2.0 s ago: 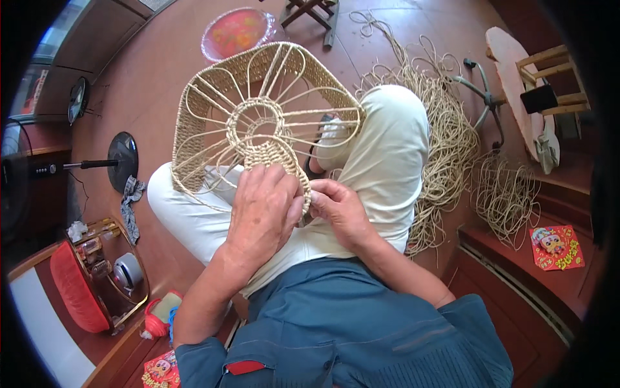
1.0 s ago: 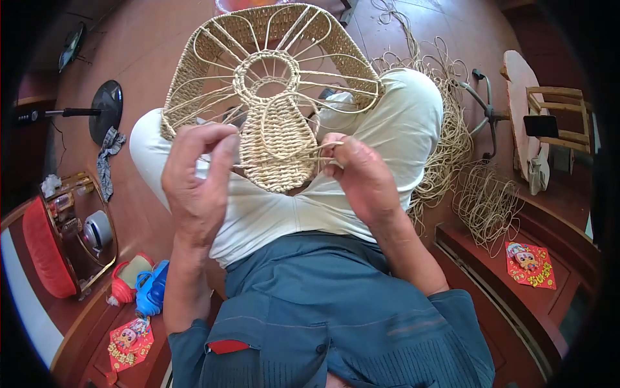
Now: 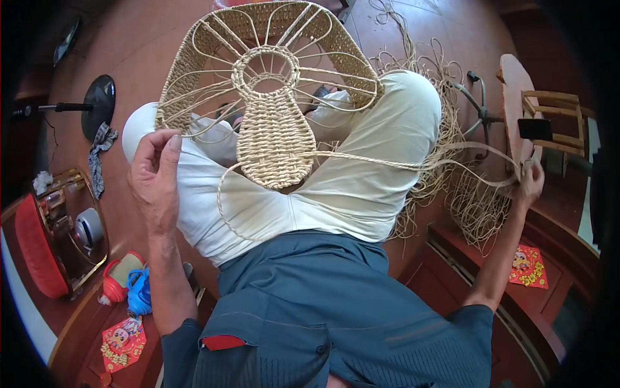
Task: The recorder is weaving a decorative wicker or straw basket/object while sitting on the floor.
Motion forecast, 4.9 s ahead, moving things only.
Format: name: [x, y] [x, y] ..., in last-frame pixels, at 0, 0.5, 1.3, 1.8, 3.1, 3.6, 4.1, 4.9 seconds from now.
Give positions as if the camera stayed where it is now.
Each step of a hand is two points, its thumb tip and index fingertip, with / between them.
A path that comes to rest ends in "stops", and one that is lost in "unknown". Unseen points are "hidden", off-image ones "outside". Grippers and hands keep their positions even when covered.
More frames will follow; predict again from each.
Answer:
straw weaving cord: [407, 165] [328, 154] [381, 150] [395, 154] [396, 158] [401, 170] [427, 161] [327, 158]
left hand: [174, 139]/[176, 134] [200, 150]/[201, 146] [233, 154]/[241, 150] [266, 161]/[269, 142] [294, 155]/[309, 150] [296, 169]/[297, 141] [287, 161]/[300, 135] [288, 164]/[290, 142]
right hand: [530, 161]/[534, 158] [341, 159]/[336, 146] [414, 157]/[408, 133] [330, 162]/[329, 153] [325, 157]/[328, 162] [319, 154]/[324, 144] [312, 155]/[323, 147] [315, 164]/[316, 144]

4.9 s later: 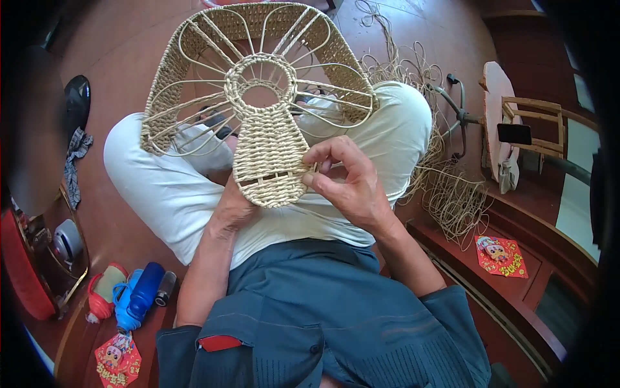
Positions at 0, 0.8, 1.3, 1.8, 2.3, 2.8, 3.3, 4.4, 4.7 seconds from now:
straw weaving cord: [320, 171] [316, 171] [422, 169] [409, 194] [404, 209] [348, 212] [327, 205] [307, 174] [303, 172]
left hand: [280, 177]/[279, 152] [267, 161]/[285, 149] [270, 152]/[294, 140] [314, 175]/[332, 165] [322, 169]/[329, 173] [273, 183]/[275, 160] [271, 170]/[285, 155] [270, 166]/[279, 146] [216, 178]/[209, 161]
right hand: [310, 178]/[311, 159] [312, 177]/[320, 166] [539, 176]/[540, 174] [537, 248]/[535, 248] [534, 258]/[530, 257] [481, 161]/[479, 150] [316, 167]/[316, 150] [310, 176]/[313, 167] [308, 180]/[314, 170]

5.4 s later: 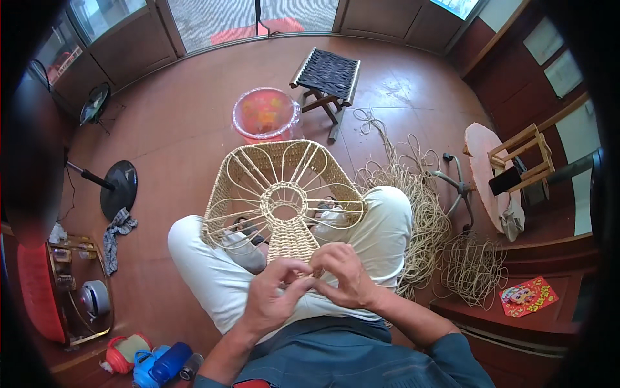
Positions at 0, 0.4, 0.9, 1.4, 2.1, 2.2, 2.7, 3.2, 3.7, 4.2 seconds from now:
straw weaving cord: [312, 275] [319, 257] [325, 255] [371, 256] [347, 253] [316, 266] [331, 262] [329, 259] [332, 260] [353, 229]
left hand: [304, 280]/[304, 270] [123, 251]/[129, 251] [89, 257]/[93, 255] [246, 254]/[257, 245] [308, 272]/[309, 268] [288, 269]/[289, 263] [249, 270]/[249, 267] [276, 269]/[275, 250] [289, 272]/[290, 246] [289, 272]/[291, 246]
right hand: [313, 279]/[314, 266] [425, 192]/[420, 188] [476, 191]/[478, 199] [459, 180]/[454, 172] [320, 275]/[315, 263] [323, 270]/[321, 263] [341, 262]/[341, 256] [336, 258]/[335, 253] [340, 267]/[338, 263] [331, 265]/[333, 263]

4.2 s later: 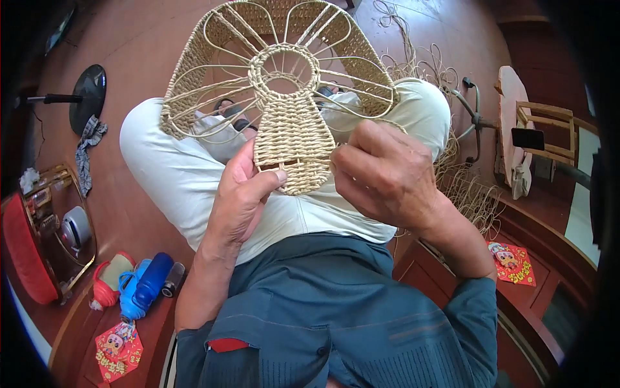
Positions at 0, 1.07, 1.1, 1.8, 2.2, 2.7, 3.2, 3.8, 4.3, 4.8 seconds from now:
straw weaving cord: [383, 122] [319, 156] [316, 157] [277, 160] [257, 161] [302, 162] [267, 168] [233, 172] [336, 161] [211, 180]
left hand: [285, 171]/[289, 132] [283, 173]/[273, 126] [283, 173]/[273, 125] [257, 174]/[244, 144] [243, 165]/[245, 153] [236, 163]/[240, 151] [258, 174]/[263, 151] [183, 193]/[189, 185] [154, 206]/[149, 180] [59, 232]/[60, 231]
right hand: [346, 166]/[351, 164] [323, 163]/[324, 153] [319, 165]/[320, 153] [294, 160]/[296, 146] [269, 164]/[271, 163] [304, 164]/[308, 159] [301, 171]/[298, 168] [298, 161]/[293, 149] [370, 174]/[364, 168] [334, 190]/[324, 166]

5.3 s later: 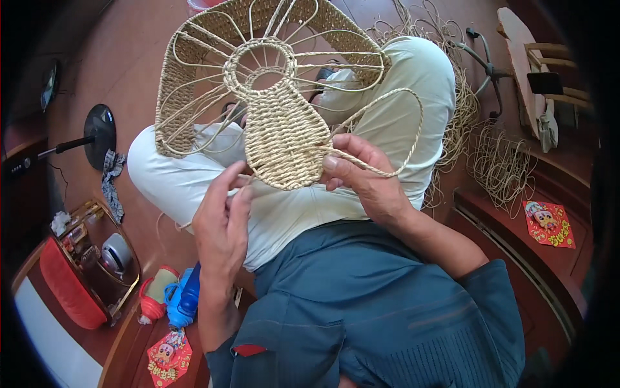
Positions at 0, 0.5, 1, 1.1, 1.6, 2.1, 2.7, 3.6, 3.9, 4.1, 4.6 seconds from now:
woven straw basket with petal frame: [265, 81] [266, 80] [264, 82] [262, 83] [254, 82] [260, 82] [262, 80] [265, 74] [268, 72] [271, 72] [273, 70]
straw weaving cord: [387, 173] [186, 211] [248, 178] [247, 179] [252, 173] [200, 173] [201, 172] [194, 206] [191, 210] [194, 213] [201, 216]
left hand: [239, 191]/[233, 169] [119, 252]/[117, 257] [242, 182]/[242, 173] [235, 183]/[236, 181] [245, 173]/[236, 169] [256, 184]/[255, 170] [262, 194]/[264, 167] [273, 194]/[270, 167] [278, 193]/[273, 165] [279, 184]/[272, 160] [273, 176]/[269, 152]
right hand: [329, 161]/[320, 146] [321, 161]/[317, 150] [326, 159]/[320, 150] [324, 160]/[321, 149] [260, 188]/[255, 167] [281, 155]/[290, 147] [281, 157]/[289, 147] [303, 165]/[306, 157] [303, 166]/[306, 158] [303, 166]/[300, 159] [300, 163]/[293, 157]

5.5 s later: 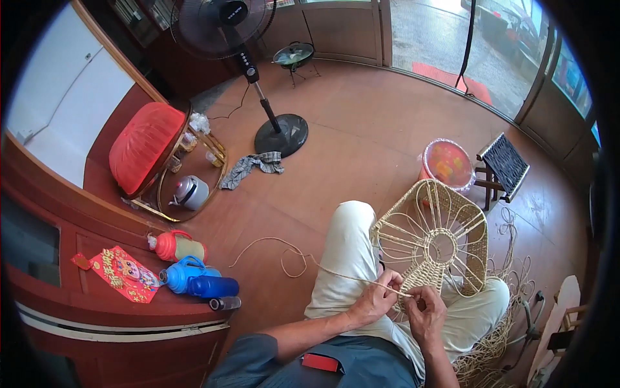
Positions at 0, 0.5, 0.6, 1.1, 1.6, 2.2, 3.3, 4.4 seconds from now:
woven straw basket with petal frame: [436, 246] [435, 247] [435, 248] [428, 249] [426, 248] [423, 246] [416, 248] [425, 221]
straw weaving cord: [334, 273] [333, 274] [332, 280] [311, 264] [285, 265] [317, 274] hidden [354, 262]
left hand: [395, 291]/[398, 283] [392, 303]/[396, 303] [386, 307]/[384, 308] [216, 220]/[209, 219] [120, 190]/[114, 190] [299, 244]/[301, 246] [394, 187]/[386, 185] [398, 170]/[392, 172]
right hand: [409, 300]/[413, 295] [412, 299]/[415, 296] [412, 299]/[415, 297] [408, 298]/[411, 295] [408, 298]/[413, 295] [495, 334]/[496, 330] [430, 319]/[424, 319] [438, 309]/[432, 308]

